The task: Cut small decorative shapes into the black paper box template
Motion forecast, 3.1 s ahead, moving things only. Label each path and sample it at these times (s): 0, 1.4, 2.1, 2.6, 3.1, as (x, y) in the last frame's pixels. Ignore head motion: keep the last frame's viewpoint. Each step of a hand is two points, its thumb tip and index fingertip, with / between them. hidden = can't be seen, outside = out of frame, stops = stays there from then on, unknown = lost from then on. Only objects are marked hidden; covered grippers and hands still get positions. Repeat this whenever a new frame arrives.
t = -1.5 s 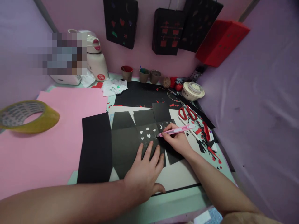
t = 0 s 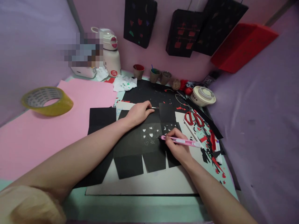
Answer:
black paper box template: (138, 142) (139, 142) (140, 143) (137, 133) (137, 136)
pink pen-style craft knife: (181, 141) (178, 148) (180, 140) (182, 136) (180, 140)
left hand: (153, 110)/(151, 109) (154, 106)/(152, 108) (154, 110)/(152, 108) (155, 151)/(155, 141) (153, 158)/(156, 143)
right hand: (166, 136)/(169, 140) (164, 139)/(167, 144) (165, 135)/(166, 135) (166, 133)/(167, 134) (165, 137)/(166, 138)

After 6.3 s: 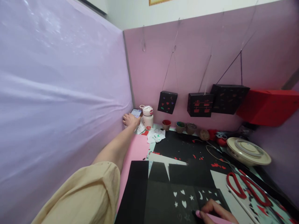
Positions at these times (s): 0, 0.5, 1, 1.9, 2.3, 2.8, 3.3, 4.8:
black paper box template: (168, 200) (168, 200) (168, 200) (168, 200) (168, 200) (167, 191) (168, 200) (169, 202)
pink pen-style craft knife: hidden hidden outside (225, 223) (227, 223) (230, 220) outside outside
smartphone: (135, 114) (136, 116) (132, 119) (130, 116) (136, 116) (135, 120) stops
left hand: (135, 116)/(130, 115) (135, 119)/(131, 117) (132, 125)/(128, 121) (130, 122)/(125, 119) (138, 119)/(132, 117) outside outside outside

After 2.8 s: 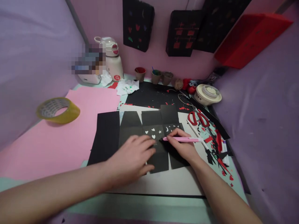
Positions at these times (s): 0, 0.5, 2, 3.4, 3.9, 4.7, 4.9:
left hand: (152, 163)/(155, 150) (158, 176)/(162, 154) (159, 173)/(162, 154) (158, 172)/(162, 153) (159, 172)/(162, 154) (158, 173)/(162, 155) (155, 173)/(161, 151)

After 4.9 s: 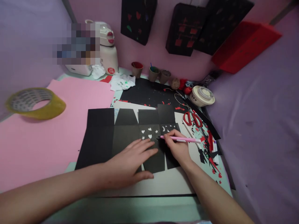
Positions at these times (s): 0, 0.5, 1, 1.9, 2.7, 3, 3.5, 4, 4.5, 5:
black paper box template: (134, 137) (136, 140) stops
pink pen-style craft knife: (181, 139) (182, 138) (180, 141) (178, 142) (178, 143) (177, 143) (177, 142) (180, 140) (179, 141) (185, 142)
left hand: (151, 174)/(157, 151) (148, 117)/(141, 106) (147, 113)/(145, 110) (148, 112)/(145, 110) (148, 112)/(145, 110) (148, 112)/(145, 110) (148, 112)/(145, 111) (148, 112)/(144, 110) (148, 112)/(144, 110) (146, 111)/(142, 108)
right hand: (165, 134)/(166, 140) (166, 134)/(168, 140) (166, 138)/(167, 142) (164, 139)/(166, 145) (164, 140)/(165, 144) (163, 141)/(164, 144) (163, 140)/(163, 144) (165, 137)/(167, 142) (164, 137)/(167, 144) (170, 136)/(171, 142)

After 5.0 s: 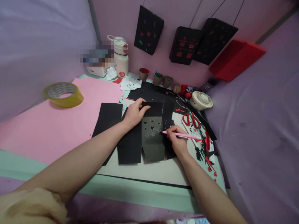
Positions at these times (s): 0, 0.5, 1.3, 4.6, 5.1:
left hand: (149, 107)/(146, 105) (150, 108)/(147, 106) (150, 108)/(148, 107) (148, 155)/(163, 144) (152, 155)/(165, 145)
right hand: (168, 130)/(169, 135) (164, 131)/(165, 128) (165, 130)/(168, 134) unknown

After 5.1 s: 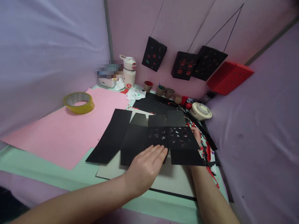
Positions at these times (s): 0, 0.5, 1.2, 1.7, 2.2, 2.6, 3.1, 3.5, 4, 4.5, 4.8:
pink pen-style craft knife: hidden (206, 135) (185, 139) (188, 141) (187, 138) (185, 140) (176, 146) (181, 145) (180, 146) (179, 146) (178, 148)
left hand: (156, 160)/(167, 152) (167, 180)/(165, 166) (167, 183)/(166, 165) (167, 183)/(165, 163) (160, 188)/(160, 160) (156, 185)/(160, 153) (160, 185)/(164, 154) (163, 183)/(164, 154) (162, 182)/(164, 153) (160, 184)/(164, 154) (160, 185)/(164, 155)

